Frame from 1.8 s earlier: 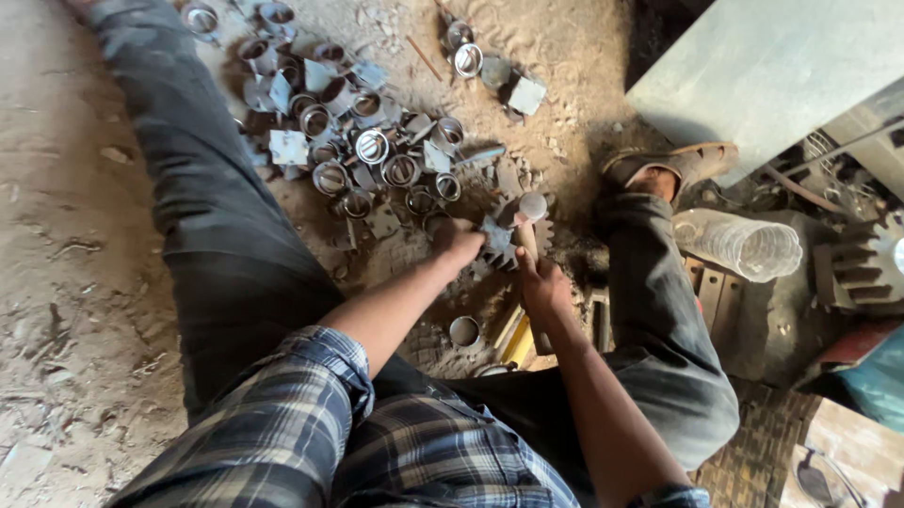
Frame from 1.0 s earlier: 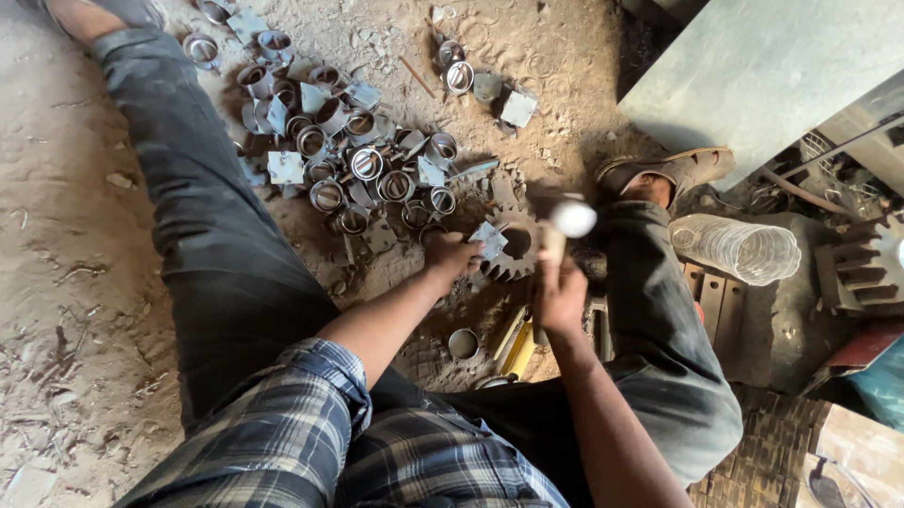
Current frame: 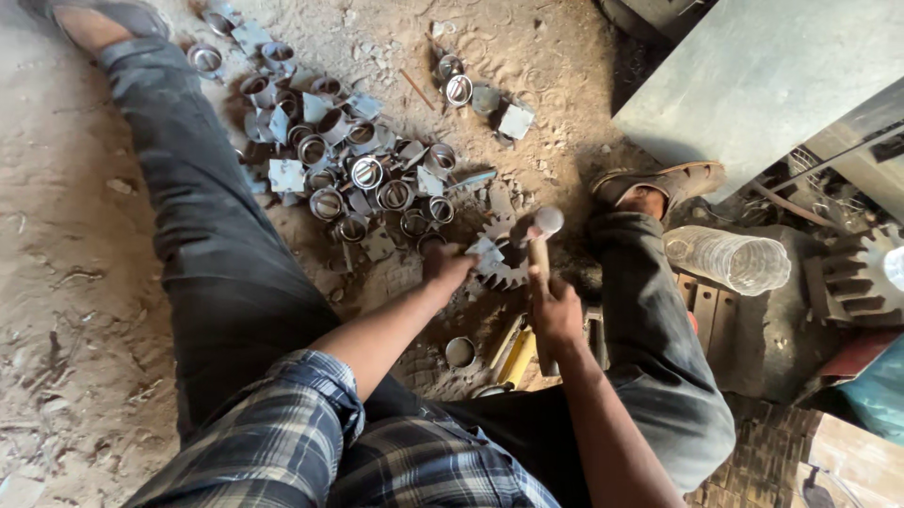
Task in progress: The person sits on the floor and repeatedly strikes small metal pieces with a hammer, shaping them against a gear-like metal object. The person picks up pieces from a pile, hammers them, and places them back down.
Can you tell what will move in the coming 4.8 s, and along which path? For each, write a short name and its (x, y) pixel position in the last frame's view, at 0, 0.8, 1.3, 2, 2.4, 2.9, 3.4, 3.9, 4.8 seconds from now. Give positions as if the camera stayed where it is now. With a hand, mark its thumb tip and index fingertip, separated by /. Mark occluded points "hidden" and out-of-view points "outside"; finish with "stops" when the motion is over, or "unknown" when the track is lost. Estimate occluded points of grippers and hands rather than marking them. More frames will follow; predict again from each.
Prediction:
hammer with wooden handle: (538, 250) (534, 249) (521, 260) (540, 273) (537, 266) (515, 279) (525, 266) (558, 272) (595, 273)
metal ring piece with square plate: (483, 255) (487, 265) (489, 268) (507, 154) (540, 75) stops
metal ring piece with square plate: hidden hidden hidden hidden hidden hidden (460, 184) (496, 249) (505, 266)
left hand: (477, 258)/(475, 261) (483, 263)/(474, 270) (483, 265)/(475, 268) (491, 159)/(488, 162) (435, 157)/(433, 136) (427, 170)/(439, 163) (446, 166)/(459, 173) (492, 243)/(492, 237) (497, 264)/(492, 271)
right hand: (534, 270)/(533, 289) (529, 269)/(527, 290) (521, 277)/(520, 303) (528, 293)/(538, 313) (529, 293)/(545, 303) (512, 308)/(527, 300) (525, 289)/(521, 300) (556, 287)/(547, 308) (573, 288)/(567, 294)

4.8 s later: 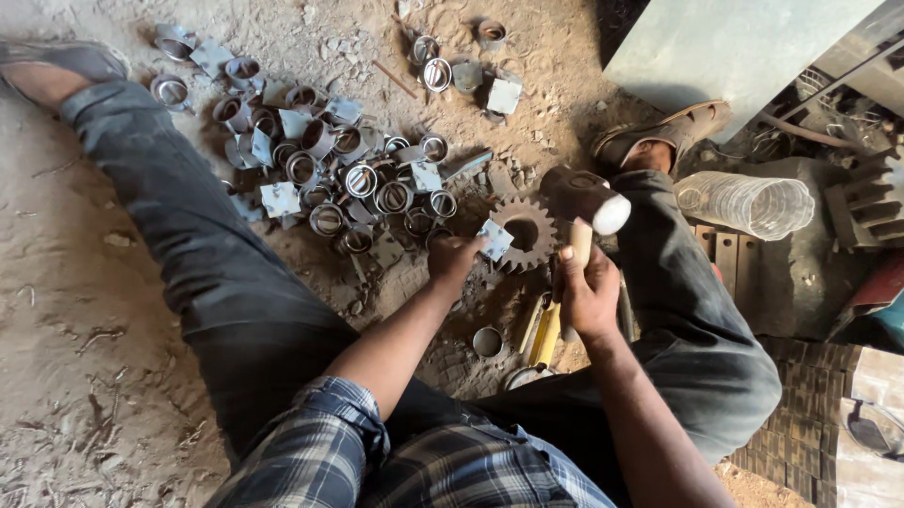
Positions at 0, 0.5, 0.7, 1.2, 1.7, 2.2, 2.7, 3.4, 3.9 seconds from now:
hammer with wooden handle: (581, 233) (550, 240) (548, 237) (530, 244) (571, 232) (552, 234) (523, 249) (522, 240) (522, 242)
left hand: (482, 240)/(479, 247) (484, 241)/(478, 253) (484, 240)/(478, 253) (487, 242)/(481, 244) (483, 238)/(483, 246) (484, 241)/(486, 243) (489, 248)/(480, 248) (482, 246)/(459, 226) (486, 250)/(482, 258)
right hand: (561, 252)/(556, 260) (543, 256)/(542, 266) (542, 252)/(540, 262) (523, 260)/(528, 286) (555, 246)/(551, 237) (546, 252)/(542, 264) (524, 260)/(527, 289) (526, 256)/(528, 272) (524, 255)/(527, 282)

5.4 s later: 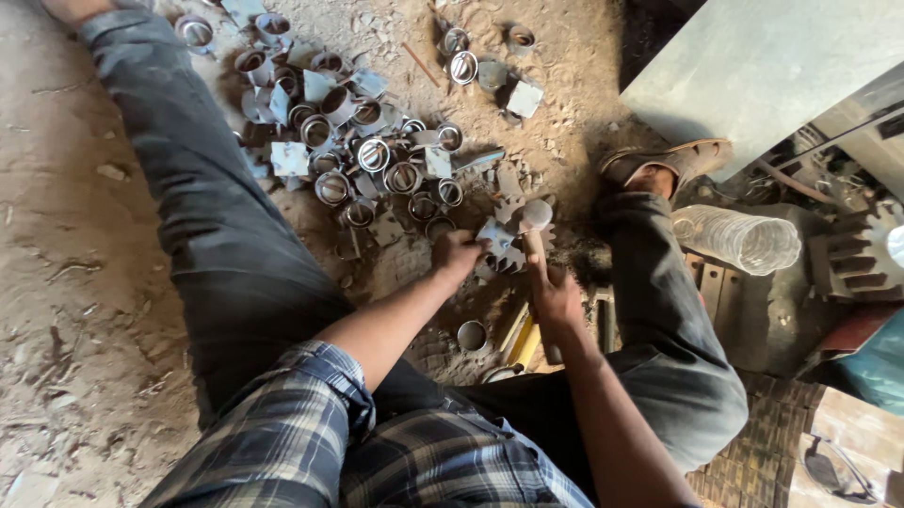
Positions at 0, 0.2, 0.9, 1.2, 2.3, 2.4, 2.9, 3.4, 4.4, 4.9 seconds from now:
hammer with wooden handle: (534, 243) (567, 240) (560, 233) (540, 250) (534, 232) (523, 233) (546, 237) (538, 238) (530, 247) (529, 248)
left hand: (489, 242)/(484, 240) (490, 240)/(484, 242) (493, 247)/(476, 241) (492, 245)/(482, 244) (485, 243)/(476, 249) (485, 243)/(477, 250) (480, 236)/(482, 237) (485, 247)/(476, 231) (485, 240)/(480, 232) (494, 260)/(482, 253)
right hand: (534, 256)/(533, 283) (558, 253)/(545, 277) (556, 251)/(540, 272) (541, 266)/(532, 292) (530, 252)/(528, 273) (520, 253)/(524, 265) (549, 250)/(536, 289) (550, 253)/(536, 280) (529, 265)/(522, 291) (532, 266)/(528, 294)

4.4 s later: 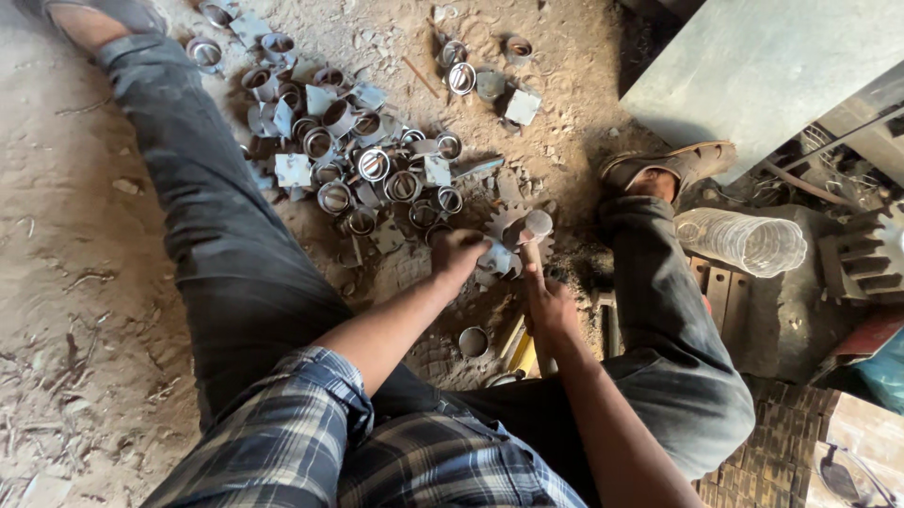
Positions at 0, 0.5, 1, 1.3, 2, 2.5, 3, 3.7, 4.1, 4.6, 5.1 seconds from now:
hammer with wooden handle: (531, 251) (531, 252) (534, 250) (527, 249) (522, 251) (543, 249) (517, 257) (548, 244) (528, 245) (527, 249) (524, 255)
metal ring piece with square plate: (494, 255) (495, 254) (492, 252) (482, 250) (487, 249) (487, 248) (490, 253) (488, 250) (484, 249) (480, 219) (501, 58)
left hand: (488, 245)/(483, 238) (497, 265)/(486, 258) (491, 265)/(483, 235) (485, 259)/(454, 220) (482, 248)/(473, 240) (487, 254)/(476, 245) (488, 254)/(475, 241) (486, 255)/(471, 238) (480, 255)/(472, 242) (484, 222)/(481, 209) (502, 179)/(506, 152)
right hand: (530, 268)/(525, 295) (534, 269)/(531, 297) (545, 265)/(532, 292) (531, 266)/(524, 296) (524, 266)/(519, 296) (543, 267)/(530, 291) (522, 271)/(516, 297) (542, 263)/(535, 289) (522, 262)/(517, 292) (521, 270)/(523, 290) (514, 280)/(515, 296)

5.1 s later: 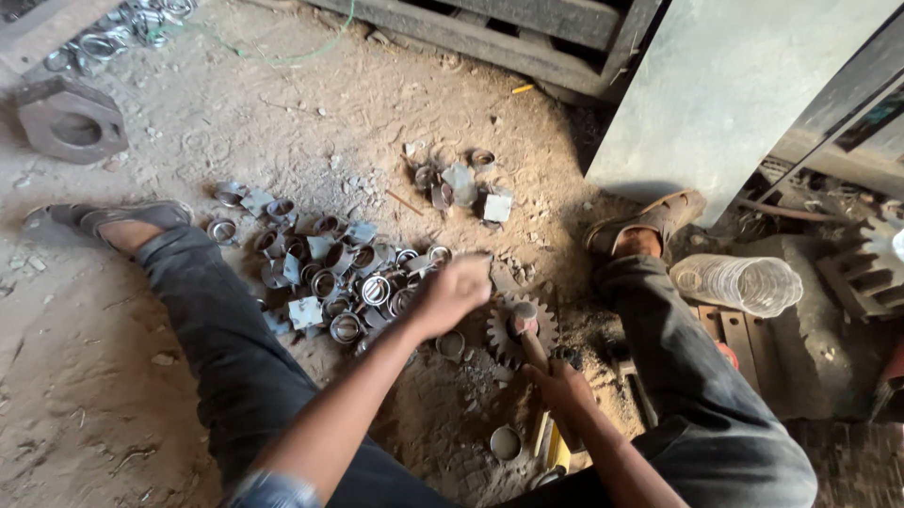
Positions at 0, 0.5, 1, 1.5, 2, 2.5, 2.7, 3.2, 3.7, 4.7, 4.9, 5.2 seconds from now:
hammer with wooden handle: (531, 341) (542, 350) (549, 351) (550, 349) (546, 349) (546, 349) (545, 351) (547, 352) (540, 349) stops
metal ring piece with square plate: hidden hidden hidden (340, 295) (339, 296) (357, 305) (361, 312) (366, 317) (395, 337) (492, 346) (490, 335) (486, 332)
left hand: (484, 283)/(482, 259) (422, 342)/(419, 329) (430, 335)/(427, 325) (399, 319)/(395, 310) (373, 311)/(336, 290) (377, 316)/(347, 290) (376, 322)/(358, 302) (377, 320)/(373, 312) (389, 332)/(393, 334) (486, 338)/(488, 339) (481, 330)/(489, 333) (476, 329)/(483, 328)
right hand: (528, 369)/(535, 384) (538, 378)/(546, 386) (541, 381)/(553, 386) (542, 378)/(555, 392) (538, 379)/(553, 391) (538, 376)/(551, 389) (537, 378)/(551, 389) (538, 380)/(552, 391) (530, 376)/(540, 384) stops

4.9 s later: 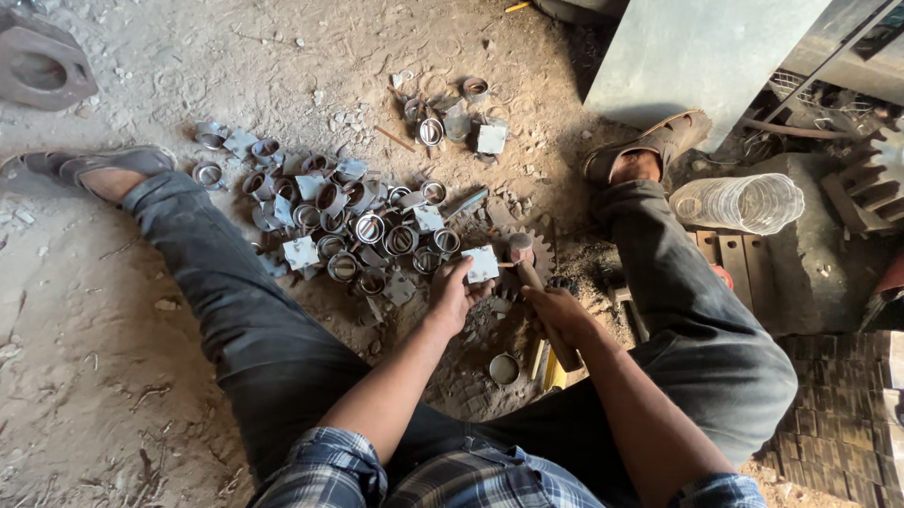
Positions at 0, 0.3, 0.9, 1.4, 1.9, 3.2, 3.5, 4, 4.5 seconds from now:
hammer with wooden handle: (528, 272) (530, 273) (530, 274) (532, 273) (544, 245) (584, 254) (587, 255) (538, 267) (525, 268)
left hand: (471, 260)/(479, 264) (465, 259)/(473, 258) (469, 261)/(469, 257) (469, 265)/(461, 256) (472, 266)/(467, 257) (492, 275)/(491, 281) (488, 274)/(488, 280) stops
right hand: (526, 290)/(527, 307) (527, 290)/(528, 308) (527, 291)/(529, 306) (527, 290)/(531, 308) (536, 266)/(541, 284) (568, 275)/(569, 271) (570, 276)/(561, 277) (537, 283)/(543, 305) (530, 281)/(537, 302)

